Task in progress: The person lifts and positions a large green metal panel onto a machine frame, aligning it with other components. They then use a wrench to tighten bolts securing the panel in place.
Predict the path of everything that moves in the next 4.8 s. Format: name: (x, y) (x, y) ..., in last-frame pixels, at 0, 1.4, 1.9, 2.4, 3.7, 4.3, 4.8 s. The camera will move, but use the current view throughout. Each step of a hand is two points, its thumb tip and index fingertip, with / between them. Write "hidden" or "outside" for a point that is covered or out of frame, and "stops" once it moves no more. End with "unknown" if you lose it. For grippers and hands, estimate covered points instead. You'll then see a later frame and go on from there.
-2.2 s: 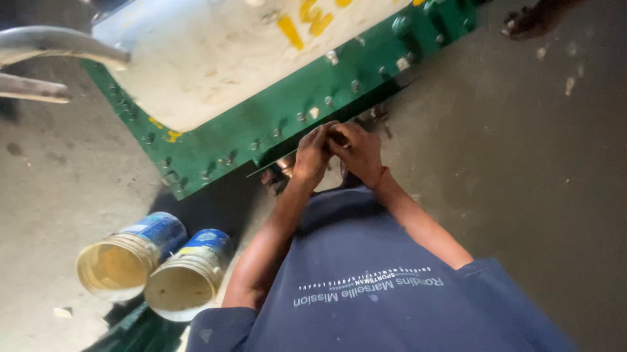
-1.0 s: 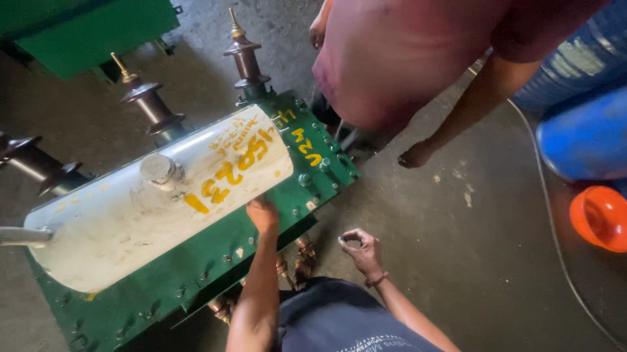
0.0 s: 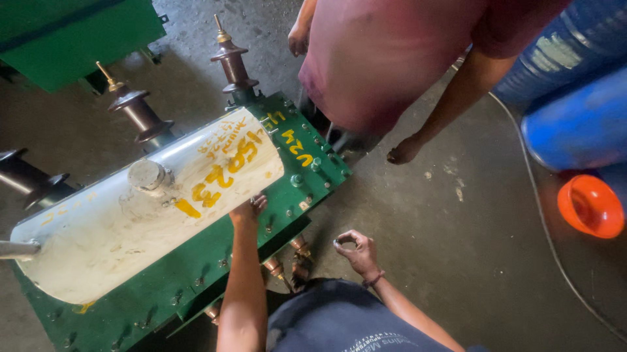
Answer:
small metal fastener: (336, 242) (321, 227) (266, 201) (254, 201) hidden hidden hidden
left hand: (243, 185)/(245, 184) (248, 181)/(246, 181) (252, 177)/(255, 177) (255, 177)/(256, 177) (261, 188)/(252, 173) (254, 192)/(251, 183) (258, 182)/(249, 174)
right hand: (336, 244)/(339, 239) (317, 228)/(320, 220) (252, 195)/(257, 189) (239, 188)/(245, 182) (244, 186)/(244, 189) (248, 192)/(248, 192) (272, 200)/(279, 198)

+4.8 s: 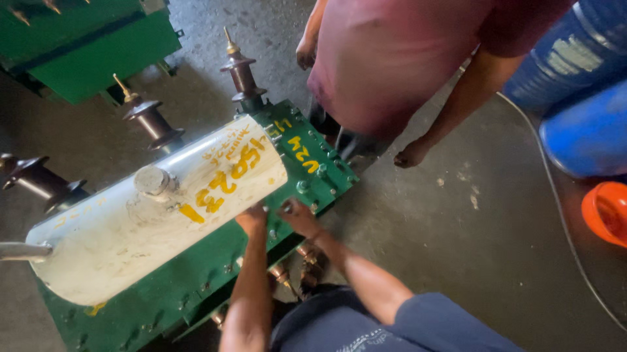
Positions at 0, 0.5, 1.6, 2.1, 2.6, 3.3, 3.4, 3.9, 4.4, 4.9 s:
green metal cover panel with white cylindrical tank: (181, 225) (181, 225) (181, 225) (181, 225) (173, 236) (190, 219) (193, 220) (189, 229) (200, 225) (196, 222)
left hand: (259, 192)/(251, 183) (260, 204)/(258, 190) outside outside (99, 239)/(120, 243) (108, 242)/(126, 247) (106, 241)/(125, 247) (112, 240)/(118, 243) (119, 232)/(129, 231) (105, 238)/(124, 227)
right hand: (274, 209)/(280, 207) (455, 172)/(418, 164) (184, 326)/(187, 340) (171, 322)/(164, 338) (189, 343)/(179, 349) outside outside outside/(181, 347) (164, 346)/(178, 342) (154, 348)/(175, 341)

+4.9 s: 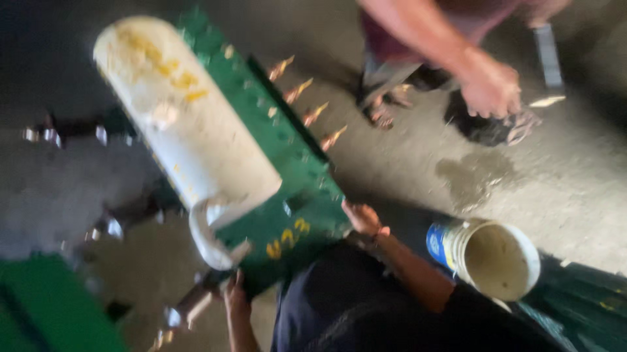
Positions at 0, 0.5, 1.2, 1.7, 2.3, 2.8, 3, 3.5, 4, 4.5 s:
green metal cover panel with white cylindrical tank: (211, 147) (201, 145) (208, 132) (206, 133) (213, 144) (221, 136) (216, 134) (217, 136) (212, 133) (216, 137)
left hand: (247, 272)/(239, 260) (231, 271)/(241, 269) (234, 262)/(246, 277) (247, 261)/(244, 260) (241, 266)/(251, 265) (242, 264)/(252, 260) (243, 263)/(254, 259) (243, 261)/(255, 257) (246, 259)/(255, 257) (257, 256)/(261, 262)
right hand: (339, 207)/(338, 199) (333, 202)/(335, 210) (334, 199)/(338, 212) (340, 202)/(346, 219) (340, 201)/(347, 206) (342, 191)/(345, 187) (341, 188)/(348, 190) (341, 188)/(348, 195) (344, 187)/(349, 203) (350, 186)/(352, 192)

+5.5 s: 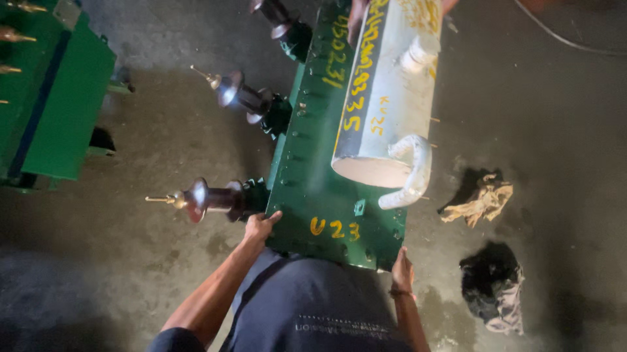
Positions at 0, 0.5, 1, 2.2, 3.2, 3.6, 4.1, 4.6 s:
left hand: (281, 213)/(275, 219) (274, 216)/(274, 219) (277, 214)/(275, 219) (278, 214)/(276, 216) (255, 210)/(257, 212) (256, 212)/(262, 219) stops
right hand: (404, 241)/(394, 258) (399, 250)/(389, 262) (403, 245)/(392, 256) (400, 242)/(393, 251) (392, 253)/(383, 260) stops

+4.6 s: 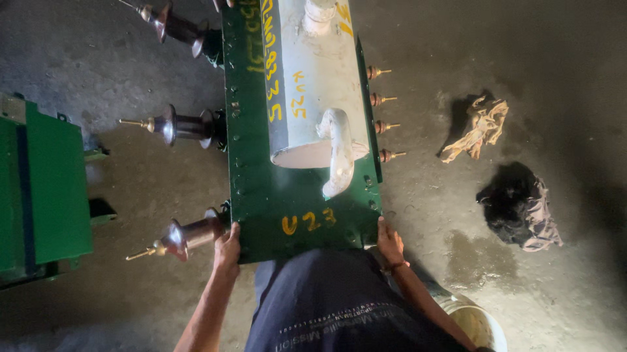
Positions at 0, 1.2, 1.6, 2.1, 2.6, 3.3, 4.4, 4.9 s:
green metal cover panel with white cylindrical tank: (297, 88) (267, 112) (222, 121) (187, 171) (251, 189) (309, 147) (268, 137) (288, 135)
left hand: (236, 224)/(246, 230) (169, 231)/(180, 236) (116, 217)/(127, 219) (77, 233)/(86, 241) (147, 236)/(165, 236) (219, 215)/(231, 220) (203, 218)/(220, 221) (216, 209)/(231, 218)
right hand: (380, 215)/(379, 223) (334, 253)/(337, 247) (289, 248)/(289, 262) (260, 261)/(264, 270) (320, 251)/(328, 258) (369, 205)/(379, 208) (350, 218)/(352, 226) (354, 212)/(357, 213)

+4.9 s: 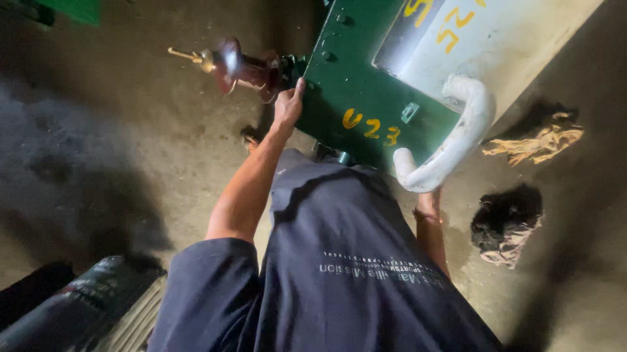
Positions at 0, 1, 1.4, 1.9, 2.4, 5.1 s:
green metal cover panel with white cylindrical tank: (431, 39) (435, 23) (446, 32) (478, 34) (479, 26) (486, 52)
left hand: (302, 75)/(305, 94) (297, 73)/(305, 88) (306, 61)/(305, 81) (309, 68)/(306, 84) (317, 69)/(315, 85) (335, 64)/(336, 70)
right hand: (432, 163)/(425, 164) (435, 166)/(424, 168) (429, 163)/(435, 163) (432, 163)/(446, 163) (457, 163)/(453, 171) (481, 148)/(470, 165)

